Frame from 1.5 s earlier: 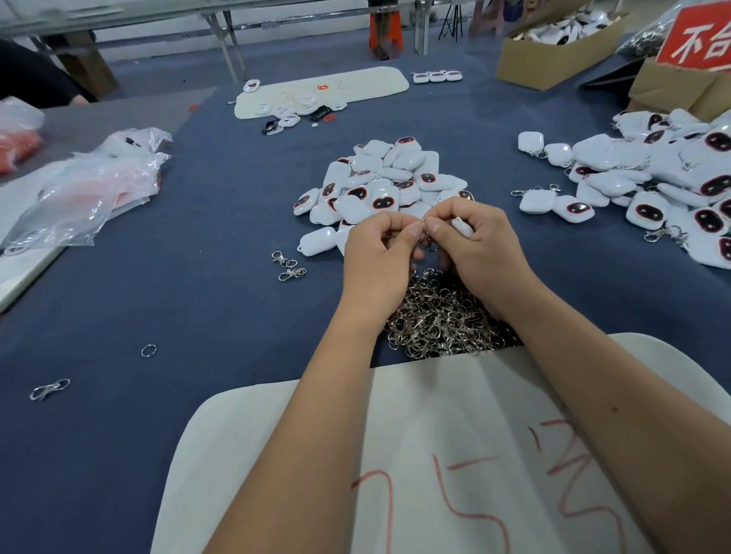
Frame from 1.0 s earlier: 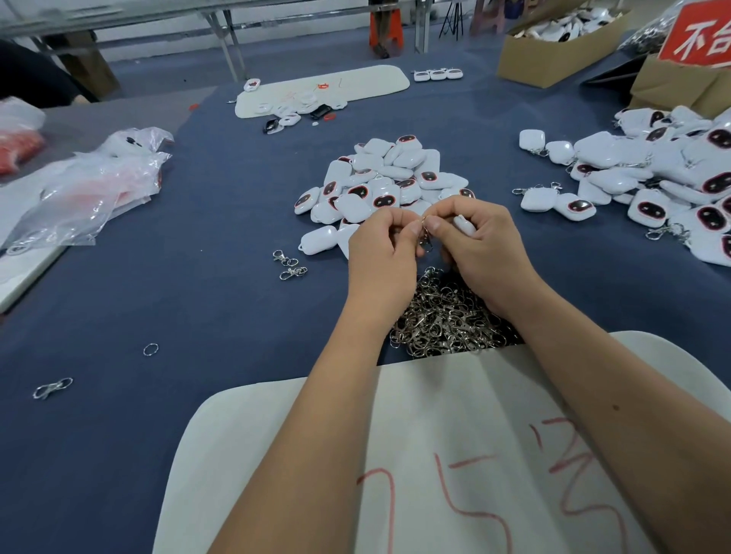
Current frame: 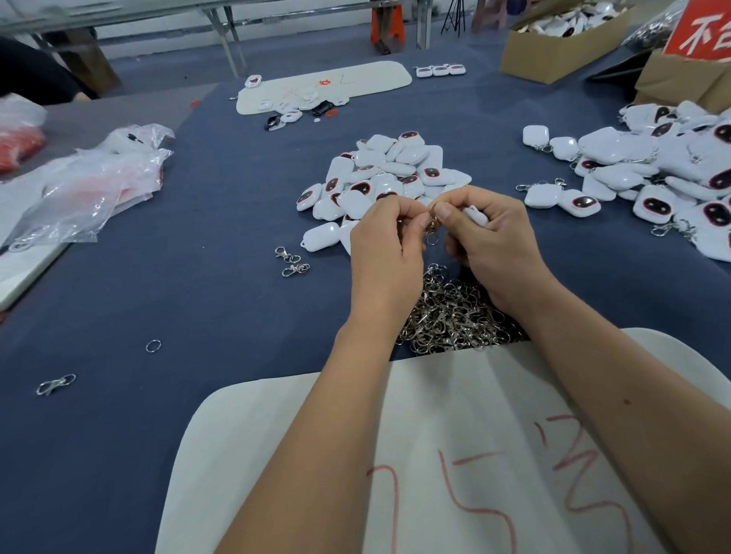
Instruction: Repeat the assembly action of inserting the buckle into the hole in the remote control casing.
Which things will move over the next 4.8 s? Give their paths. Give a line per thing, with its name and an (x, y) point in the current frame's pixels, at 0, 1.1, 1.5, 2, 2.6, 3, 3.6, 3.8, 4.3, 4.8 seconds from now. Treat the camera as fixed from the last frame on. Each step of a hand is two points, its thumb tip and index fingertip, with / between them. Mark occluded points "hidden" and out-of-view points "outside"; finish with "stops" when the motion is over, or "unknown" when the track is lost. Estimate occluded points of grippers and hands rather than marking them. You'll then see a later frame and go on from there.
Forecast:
white remote casing with red-black button panel: (475, 215) (466, 224) (472, 219) (473, 219) (469, 221) (462, 225) (472, 206) (476, 209) (468, 221) (465, 224)
metal keyring buckle: (432, 225) (421, 228) (426, 226) (429, 225) (426, 226) (420, 227) (435, 243) (441, 249) stops
left hand: (418, 216)/(425, 219) (402, 218)/(415, 225) (408, 213)/(419, 221) (413, 211)/(422, 220) (405, 216)/(415, 221) (401, 218)/(414, 223) (418, 231)/(427, 241) (421, 239)/(432, 249) (419, 244)/(429, 257) (414, 250)/(431, 243)
right hand: (437, 206)/(433, 216) (432, 218)/(425, 225) (436, 218)/(429, 225) (435, 211)/(429, 221) (431, 214)/(423, 221) (432, 216)/(425, 227) (469, 203)/(468, 175) (468, 198)/(464, 193) (453, 207)/(452, 223) (462, 207)/(461, 226)

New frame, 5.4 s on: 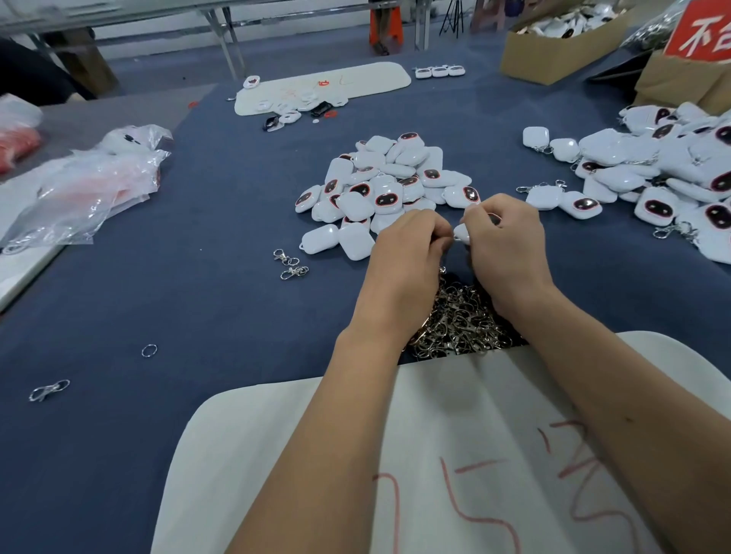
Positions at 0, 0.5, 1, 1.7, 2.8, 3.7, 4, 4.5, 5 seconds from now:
white remote casing with red-black button panel: (473, 227) (473, 227) (475, 227) (458, 207) (451, 202) (457, 195) (446, 203) (446, 205) (466, 197)
metal keyring buckle: (445, 250) (446, 250) (446, 264) (427, 231) (419, 231) (429, 217) (417, 220) (418, 227) (440, 217)
left hand: (431, 243)/(443, 244) (429, 243)/(443, 245) (423, 253)/(437, 254) (419, 227)/(420, 219) (420, 222)/(417, 214) (420, 223)/(426, 219) (406, 218)/(415, 216) (401, 225)/(411, 232) (427, 227)/(435, 227)
right hand: (475, 211)/(474, 233) (472, 216)/(467, 230) (473, 207)/(470, 225) (441, 213)/(446, 202) (444, 195)/(438, 199) (456, 192)/(440, 187) (443, 197)/(432, 198) (443, 200)/(436, 201) (455, 195)/(451, 195)

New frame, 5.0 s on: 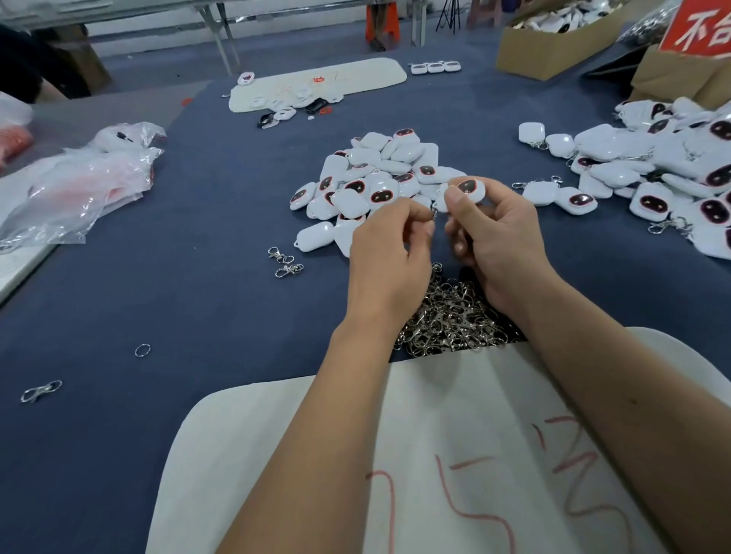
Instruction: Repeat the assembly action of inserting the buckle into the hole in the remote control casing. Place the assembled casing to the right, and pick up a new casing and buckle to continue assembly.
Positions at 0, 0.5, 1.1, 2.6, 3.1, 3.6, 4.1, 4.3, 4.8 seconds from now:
white remote casing with red-black button panel: (460, 193) (483, 190) (612, 221) stops
metal keyring buckle: (434, 214) (492, 216) (574, 219) stops
white remote casing with red-black button panel: (344, 236) (344, 236) (368, 238) (459, 216) (466, 224) (462, 229) (469, 229) stops
metal keyring buckle: hidden hidden hidden (401, 238) (416, 224) (410, 223) (408, 227) (428, 242) (424, 242)
left hand: (422, 223)/(429, 223) (468, 241)/(470, 213) (368, 246)/(361, 217) (421, 232)/(414, 243) (404, 233)/(412, 223) (402, 223)/(403, 217) (389, 227)/(394, 218) (418, 233)/(424, 224) (417, 231)/(419, 230)
right hand: (449, 191)/(445, 191) (481, 198)/(470, 201) (468, 209)/(467, 196) (449, 201)/(431, 195) (425, 219)/(421, 221) (416, 228)/(415, 223) (425, 224)/(427, 213) (425, 221)/(432, 209) (423, 218)/(428, 216)

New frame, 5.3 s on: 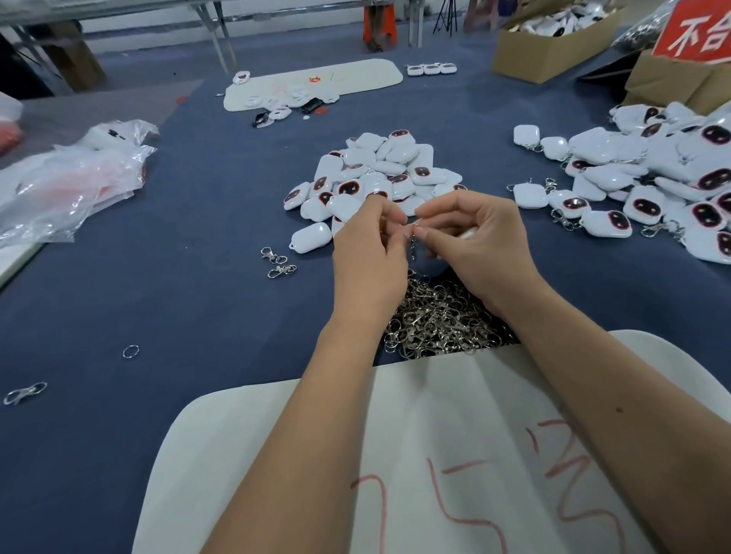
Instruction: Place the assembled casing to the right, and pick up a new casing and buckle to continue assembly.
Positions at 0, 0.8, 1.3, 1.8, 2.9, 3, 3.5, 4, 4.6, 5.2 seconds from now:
white remote casing with red-black button panel: (467, 233) (468, 230) (470, 229) (466, 231) (455, 243) (457, 242) (464, 232) (463, 239) (468, 237) (462, 244)
metal keyring buckle: (412, 243) (415, 232) (420, 230) (419, 230) (423, 231) (424, 233) (417, 235) (420, 224) (419, 235) (424, 223)
left hand: (400, 230)/(406, 226) (402, 219)/(411, 221) (403, 219)/(415, 224) (406, 219)/(413, 221) (407, 215)/(413, 224) (408, 219)/(413, 226) (401, 226)/(409, 234) (402, 218)/(407, 228) (401, 227)/(407, 238) (408, 219)/(412, 228)
right hand: (415, 232)/(419, 218) (424, 220)/(418, 220) (425, 219)/(417, 218) (423, 217)/(419, 215) (426, 219)/(420, 219) stops

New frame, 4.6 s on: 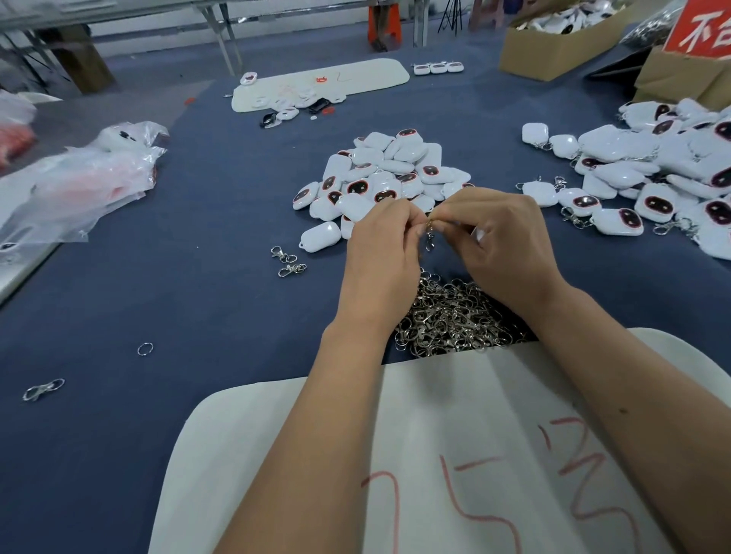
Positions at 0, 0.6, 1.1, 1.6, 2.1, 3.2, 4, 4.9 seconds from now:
white remote casing with red-black button panel: (479, 235) (473, 243) (483, 230) (470, 241) (467, 248) (462, 250) (463, 199) (465, 210)
metal keyring buckle: (429, 234) (434, 222) (431, 231) (431, 223) (435, 226) (434, 223) (436, 229) (440, 245)
left hand: (411, 226)/(417, 237) (418, 218)/(422, 227) (414, 224)/(421, 234) (415, 219)/(419, 228) (421, 215)/(427, 223) (420, 211)/(427, 217) (410, 230)/(422, 236) (410, 250)/(432, 245)
right hand: (442, 219)/(434, 229) (439, 220)/(432, 225) (445, 221)/(435, 226) (437, 219)/(428, 224) (440, 213)/(435, 221) (439, 214)/(437, 216) (456, 206)/(453, 197) (459, 203)/(449, 201)

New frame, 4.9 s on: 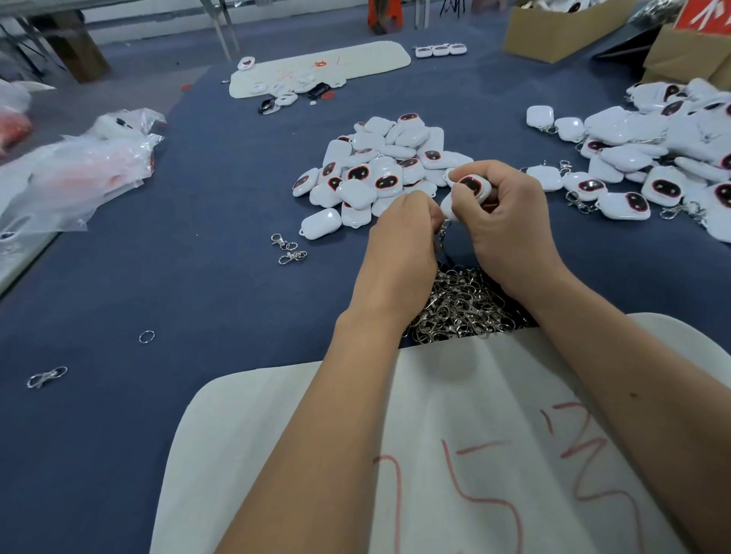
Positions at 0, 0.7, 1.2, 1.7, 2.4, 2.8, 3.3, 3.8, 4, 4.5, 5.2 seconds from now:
white remote casing with red-black button panel: (467, 194) (475, 193) (473, 193) (469, 193) (477, 193) (468, 182) (465, 186) (468, 178) (462, 181) (465, 179) (472, 181)
metal keyring buckle: (442, 231) (449, 233) (450, 215) (440, 212) (443, 229) (448, 201) (431, 206) (444, 211) (433, 212) (432, 198) (441, 208)
left hand: (411, 236)/(433, 231) (421, 225)/(434, 231) (438, 218)/(442, 208) (430, 205)/(430, 199) (421, 225)/(438, 222) (443, 203)/(438, 197) (420, 210)/(427, 209) (438, 205)/(432, 198) (428, 202)/(426, 193) (429, 205)/(429, 193) (433, 211)/(438, 216)
right hand: (461, 187)/(451, 186) (458, 187)/(466, 196) (467, 169)/(480, 196) (467, 158)/(483, 193) (450, 170)/(479, 192) (473, 153)/(476, 184) (453, 173)/(464, 182) (468, 162)/(459, 170) (465, 163)/(454, 173) (464, 165)/(460, 173) (460, 168)/(469, 179)

